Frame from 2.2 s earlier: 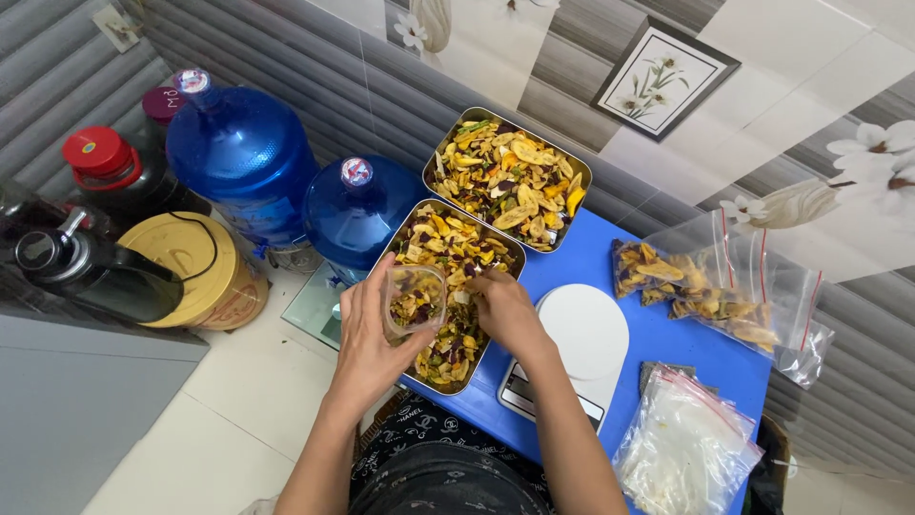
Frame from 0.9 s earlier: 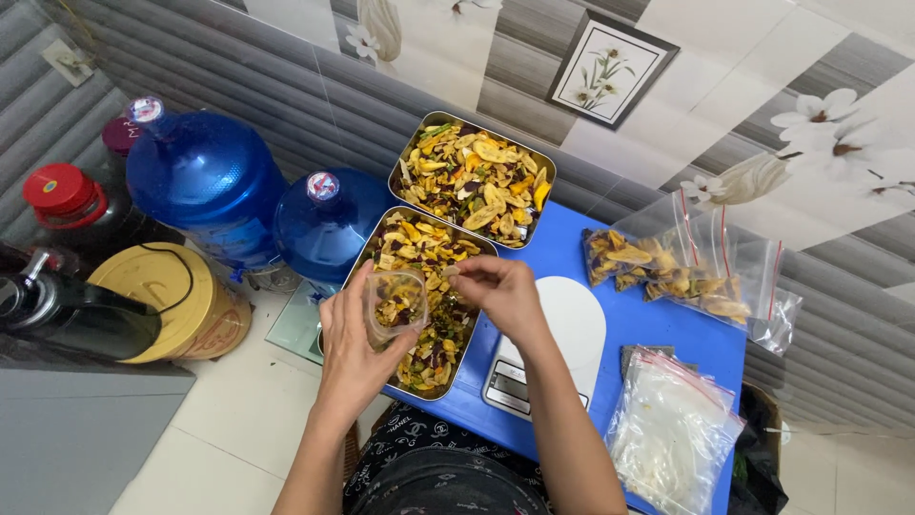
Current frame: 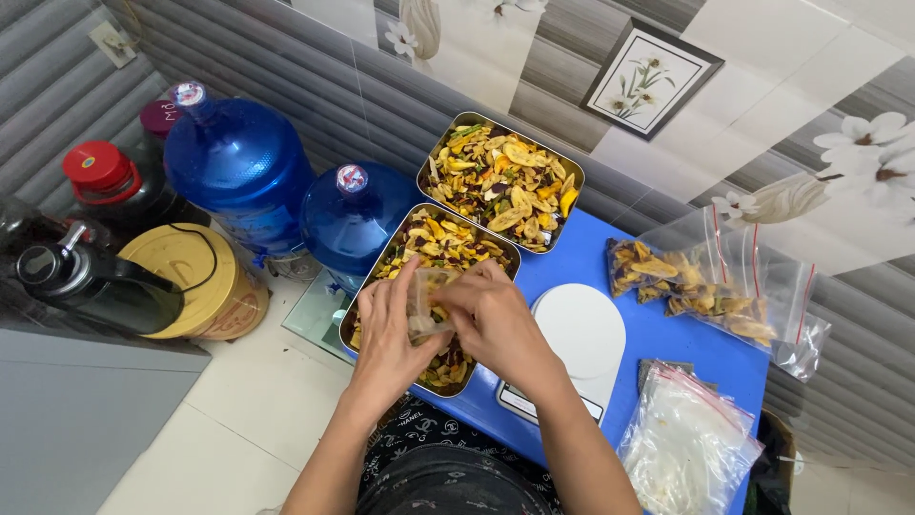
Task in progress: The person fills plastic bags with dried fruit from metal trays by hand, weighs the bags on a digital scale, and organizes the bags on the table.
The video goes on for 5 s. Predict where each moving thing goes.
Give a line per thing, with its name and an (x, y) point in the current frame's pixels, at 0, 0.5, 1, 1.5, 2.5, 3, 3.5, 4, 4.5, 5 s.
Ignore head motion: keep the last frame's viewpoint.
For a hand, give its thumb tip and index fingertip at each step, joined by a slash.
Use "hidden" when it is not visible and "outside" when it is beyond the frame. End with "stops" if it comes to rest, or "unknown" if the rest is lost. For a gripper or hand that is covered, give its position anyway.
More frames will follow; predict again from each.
clear zip bag of dried fruit: (427, 303) (406, 292) (402, 277) (423, 315) (458, 322) (459, 307) (450, 293) (505, 320) (624, 325) (615, 328)
left hand: (453, 327)/(417, 255) (447, 321)/(383, 242) (390, 288)/(382, 272) (402, 277)/(442, 275) (423, 289)/(471, 285) (436, 296)/(469, 293) (422, 289)/(457, 280) (449, 296)/(490, 299) (485, 324)/(515, 320) (487, 332)/(511, 328)
right hand: (450, 310)/(432, 303) (441, 294)/(435, 296) (456, 271)/(452, 273) (448, 350)/(446, 317) (489, 343)/(491, 333) (475, 354)/(483, 295) (462, 362)/(479, 289) (514, 332)/(504, 316) (646, 336)/(640, 325) (631, 350)/(618, 338)

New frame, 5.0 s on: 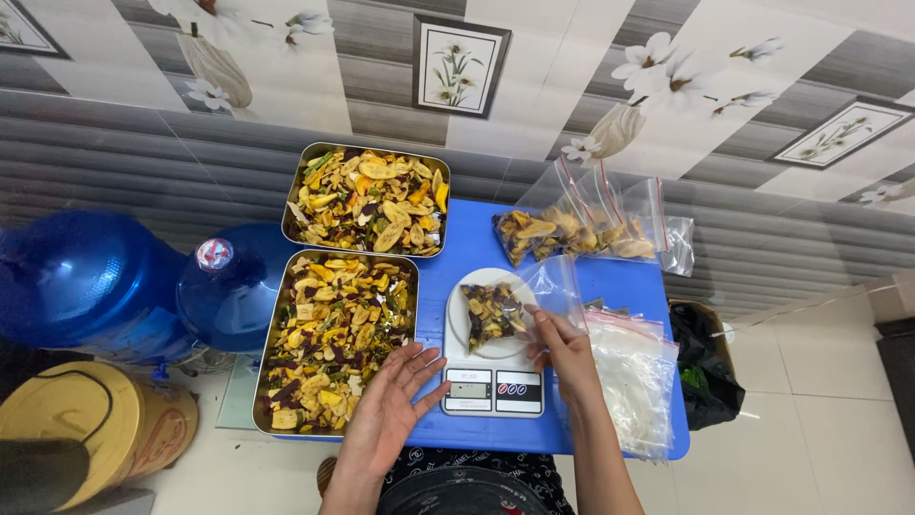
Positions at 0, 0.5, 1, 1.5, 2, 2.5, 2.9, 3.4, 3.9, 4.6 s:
left hand: (395, 362)/(420, 346) (378, 365)/(398, 347) (325, 370)/(317, 348) (336, 377)/(321, 338) (338, 367)/(335, 368) (352, 373)/(341, 343) (375, 374)/(369, 351) (380, 377)/(374, 355) (375, 377)/(371, 355) (335, 377)/(342, 353)
right hand: (538, 318)/(527, 309) (529, 362)/(518, 368) (380, 384)/(360, 369) (384, 386)/(344, 354) (378, 389)/(360, 367) (512, 410)/(492, 375) (517, 424)/(498, 389) (511, 423)/(495, 390) (465, 398)/(460, 382) (380, 406)/(359, 373)

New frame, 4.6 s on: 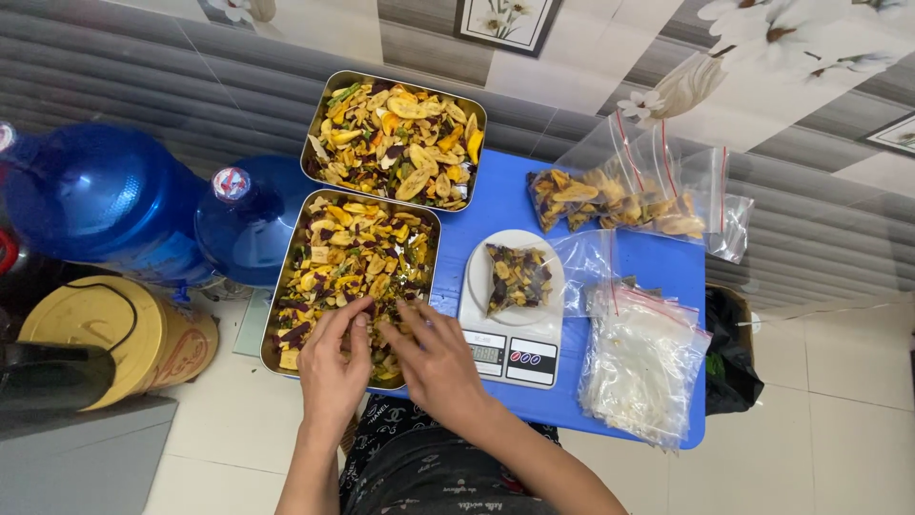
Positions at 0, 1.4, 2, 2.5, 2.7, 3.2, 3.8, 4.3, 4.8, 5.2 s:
clear zip bag of dried fruit: (535, 276) (527, 272) (535, 160) (520, 176) stops
left hand: (359, 324)/(368, 300) (489, 317)/(488, 282) (481, 324)/(478, 290) (470, 334)/(467, 303) (471, 336)/(469, 305) (483, 349)/(484, 318) (484, 350)/(485, 322) (487, 352)/(490, 324) stops
right hand: (402, 357)/(383, 323) (574, 273)/(580, 265) (557, 138)/(559, 133) (577, 161)/(594, 135) (623, 249)/(624, 238) (642, 324)/(649, 290) (635, 322)/(640, 297) (636, 323)/(639, 294) (645, 330)/(648, 317) (664, 332)/(670, 322)

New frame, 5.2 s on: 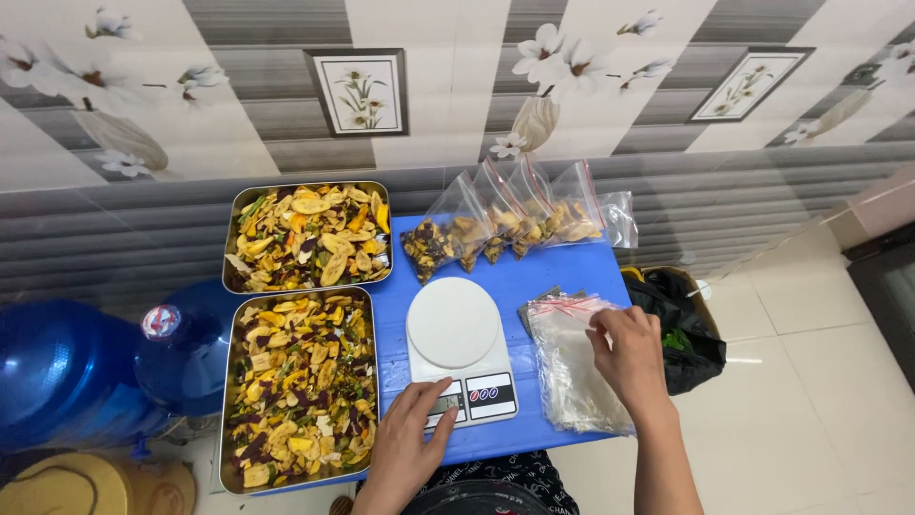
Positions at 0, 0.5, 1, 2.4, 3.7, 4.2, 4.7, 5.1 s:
clear zip bag with red seal: (583, 358) (594, 361) (552, 314) (322, 345) (230, 438) (258, 420) (266, 414) (269, 411)
left hand: (450, 411)/(447, 383) (458, 416)/(457, 386) (469, 397)/(468, 365) (367, 416)/(366, 388) (270, 453)/(158, 415) (293, 446)/(187, 404) (299, 441)/(199, 397) (300, 429)/(213, 386)
right hand: (593, 335)/(593, 325) (623, 354)/(624, 342) (559, 344)/(569, 329) (357, 356)/(355, 314) (337, 360)/(312, 347) (324, 389)/(311, 361) (333, 376)/(318, 364) (314, 374)/(307, 346)

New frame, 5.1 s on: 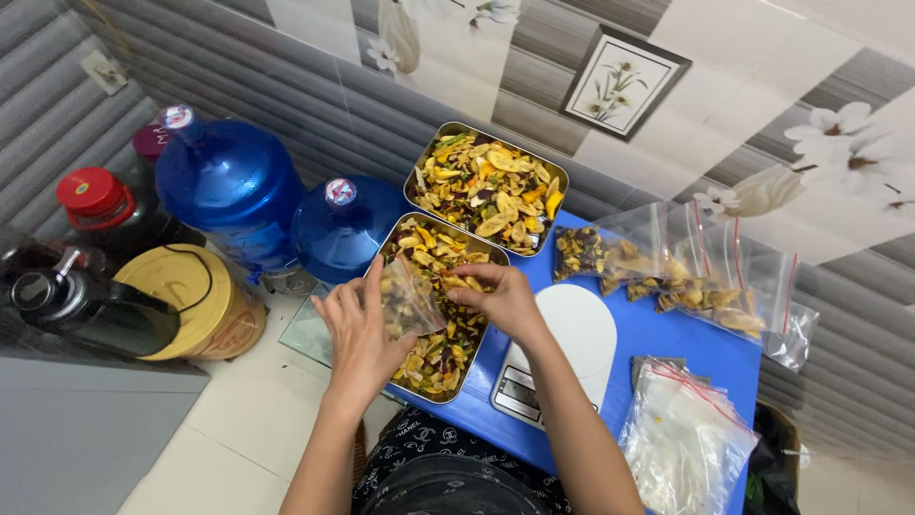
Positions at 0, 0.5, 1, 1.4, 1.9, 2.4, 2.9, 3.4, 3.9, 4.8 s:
clear zip bag with red seal: (402, 303) (403, 310) (407, 312) (411, 315) (409, 314) (404, 304) (347, 302) (375, 308) (405, 305) (419, 314)
handful of dried fruit chips: (462, 283) (446, 296) (447, 294) (448, 304) hidden hidden hidden hidden hidden hidden
left hand: (414, 334)/(380, 257) (424, 340)/(396, 259) (430, 342)/(407, 264) (432, 347)/(419, 266) (440, 346)/(415, 264) (435, 335)/(379, 253) (398, 326)/(313, 253) (409, 338)/(340, 256) (425, 333)/(387, 259) (438, 345)/(422, 266)
right hand: (451, 297)/(455, 272) (436, 314)/(436, 288) (439, 313)/(440, 294) (442, 325)/(428, 302) (437, 311)/(416, 298) (460, 275)/(447, 260) (459, 370)/(449, 310) (457, 338)/(445, 313) (459, 322)/(450, 298) (447, 314)/(446, 289)

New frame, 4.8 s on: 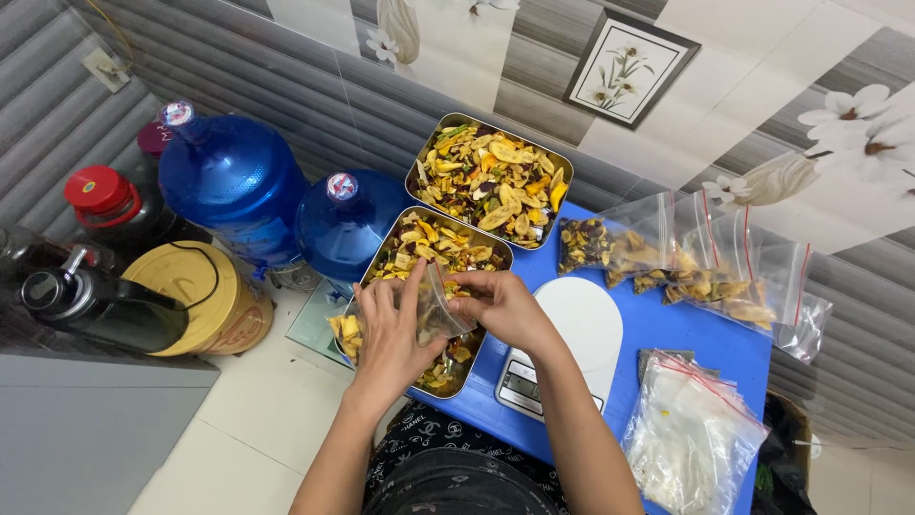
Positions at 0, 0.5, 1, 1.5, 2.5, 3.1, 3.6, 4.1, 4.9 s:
clear zip bag with red seal: (422, 309) (423, 309) (414, 292) (364, 297) (393, 301) (415, 296) (421, 306) (421, 311) (366, 301)
left hand: (441, 340)/(423, 260) (444, 338)/(424, 260) (428, 317)/(388, 244) (400, 321)/(331, 249) (409, 330)/(360, 254) (424, 324)/(391, 253) (438, 332)/(414, 255) (439, 337)/(422, 258) (405, 331)/(336, 250)
right hand: (449, 309)/(448, 284) (453, 302)/(436, 294) (466, 273)/(456, 257) (462, 325)/(446, 292) (455, 329)/(445, 304) (459, 299)/(460, 263) (452, 309)/(444, 275) (454, 310)/(429, 298) (484, 272)/(471, 261)

